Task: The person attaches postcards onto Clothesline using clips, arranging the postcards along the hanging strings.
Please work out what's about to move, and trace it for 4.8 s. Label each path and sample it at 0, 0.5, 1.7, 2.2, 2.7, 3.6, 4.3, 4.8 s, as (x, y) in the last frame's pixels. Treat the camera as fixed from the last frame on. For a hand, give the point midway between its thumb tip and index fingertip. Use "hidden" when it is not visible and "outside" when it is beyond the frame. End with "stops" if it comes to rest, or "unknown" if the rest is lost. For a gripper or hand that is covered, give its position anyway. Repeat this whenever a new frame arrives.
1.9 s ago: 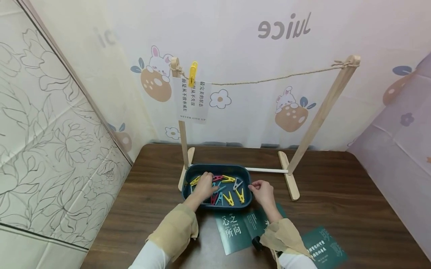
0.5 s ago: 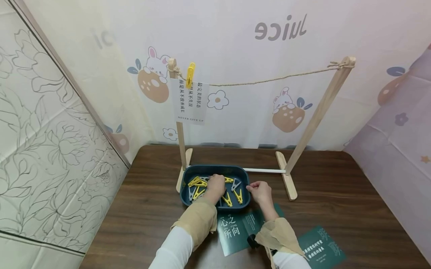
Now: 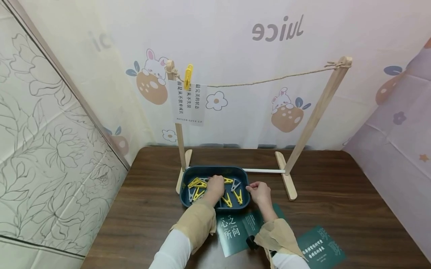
green postcard reading 未来可期: (256, 222) (256, 222) (264, 224) (264, 224) (264, 224) (265, 224) (267, 225) (270, 225)
right hand: (256, 188) (258, 187) (277, 223) (276, 227) (273, 226) (273, 224) (273, 224) (276, 221)

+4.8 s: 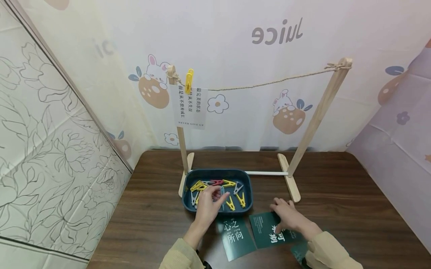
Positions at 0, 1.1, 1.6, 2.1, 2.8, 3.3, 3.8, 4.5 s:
light blue clothes clip: (222, 191) (224, 182) (221, 171) (218, 159) (220, 141) (220, 126) (219, 113) (221, 95)
green postcard reading 未来可期: (273, 228) (276, 227) (269, 214) (262, 192) (252, 169) (246, 155) (242, 147) (238, 134)
left hand: (233, 192) (234, 185) (231, 174) (228, 162) (230, 141) (229, 124) (229, 110) (231, 90)
right hand: (279, 224) (287, 222) (283, 210) (279, 191) (272, 171) (268, 160) (263, 151) (257, 140)

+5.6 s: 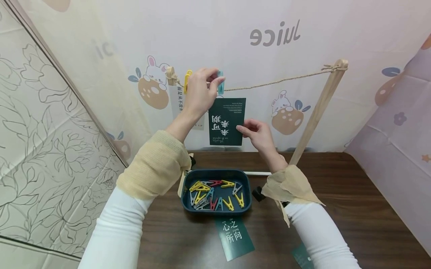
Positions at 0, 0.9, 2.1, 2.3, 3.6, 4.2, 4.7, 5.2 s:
light blue clothes clip: (221, 83) (224, 80) (225, 85) (225, 86) (226, 91) stops
left hand: (230, 76) (234, 70) (236, 73) (235, 74) (236, 81) (237, 82) (233, 72) (229, 77)
right hand: (245, 125) (243, 120) (244, 118) (244, 118) (244, 117) (244, 120) (247, 121) (254, 127)

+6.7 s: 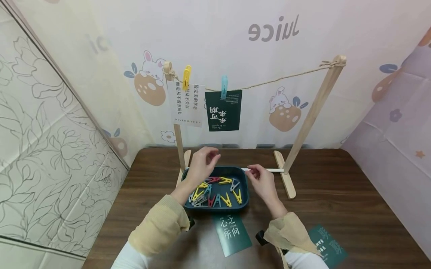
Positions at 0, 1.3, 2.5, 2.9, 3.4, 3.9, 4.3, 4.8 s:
yellow clothes clip: (226, 200) (226, 200) (226, 200) (229, 199) (228, 198) (226, 193) (224, 191) (221, 189)
left hand: (226, 155) (231, 192) (232, 196) (231, 199) (231, 197) (230, 193) (229, 190) (226, 187)
right hand: (254, 170) (254, 188) (254, 189) (254, 189) (254, 190) (259, 196) (256, 211) (248, 221)

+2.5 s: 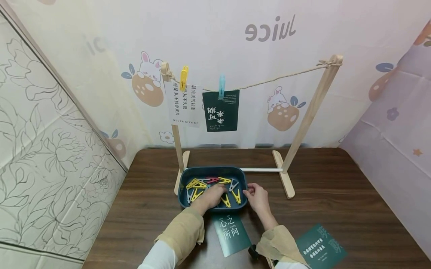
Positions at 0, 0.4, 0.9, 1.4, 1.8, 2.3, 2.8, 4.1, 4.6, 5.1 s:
yellow clothes clip: (226, 200) (227, 199) (227, 198) (224, 193) (223, 191) (219, 189) hidden (217, 189) (219, 188) (223, 183)
green postcard reading 心之所向: (232, 234) (232, 234) (232, 234) (232, 234) (232, 234) (231, 235) (231, 235) (236, 238) (242, 241) (249, 241)
left hand: (231, 197) (230, 199) (230, 197) (229, 193) (228, 190) (225, 188) unknown
right hand: (253, 189) (253, 189) (253, 190) (258, 196) (255, 211) (247, 221) (243, 224) (249, 229) (255, 236) (264, 235)

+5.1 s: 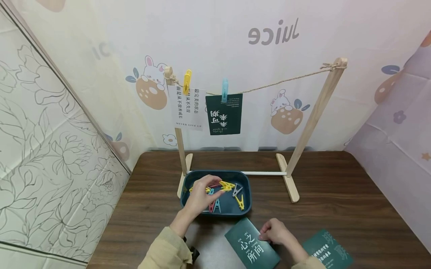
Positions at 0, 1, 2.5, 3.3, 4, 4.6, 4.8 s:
yellow clothes clip: (226, 186) (237, 170) (254, 127) (258, 105) (264, 91) (266, 79) (265, 76)
green postcard reading 心之所向: (252, 245) (261, 210) (264, 164) (266, 142) (267, 126) (265, 118) (264, 116)
left hand: (230, 187) (245, 171) (263, 122) (269, 98) (276, 84) (278, 72) (278, 69)
right hand: (268, 239) (282, 208) (289, 165) (291, 142) (291, 127) (286, 119) (286, 117)

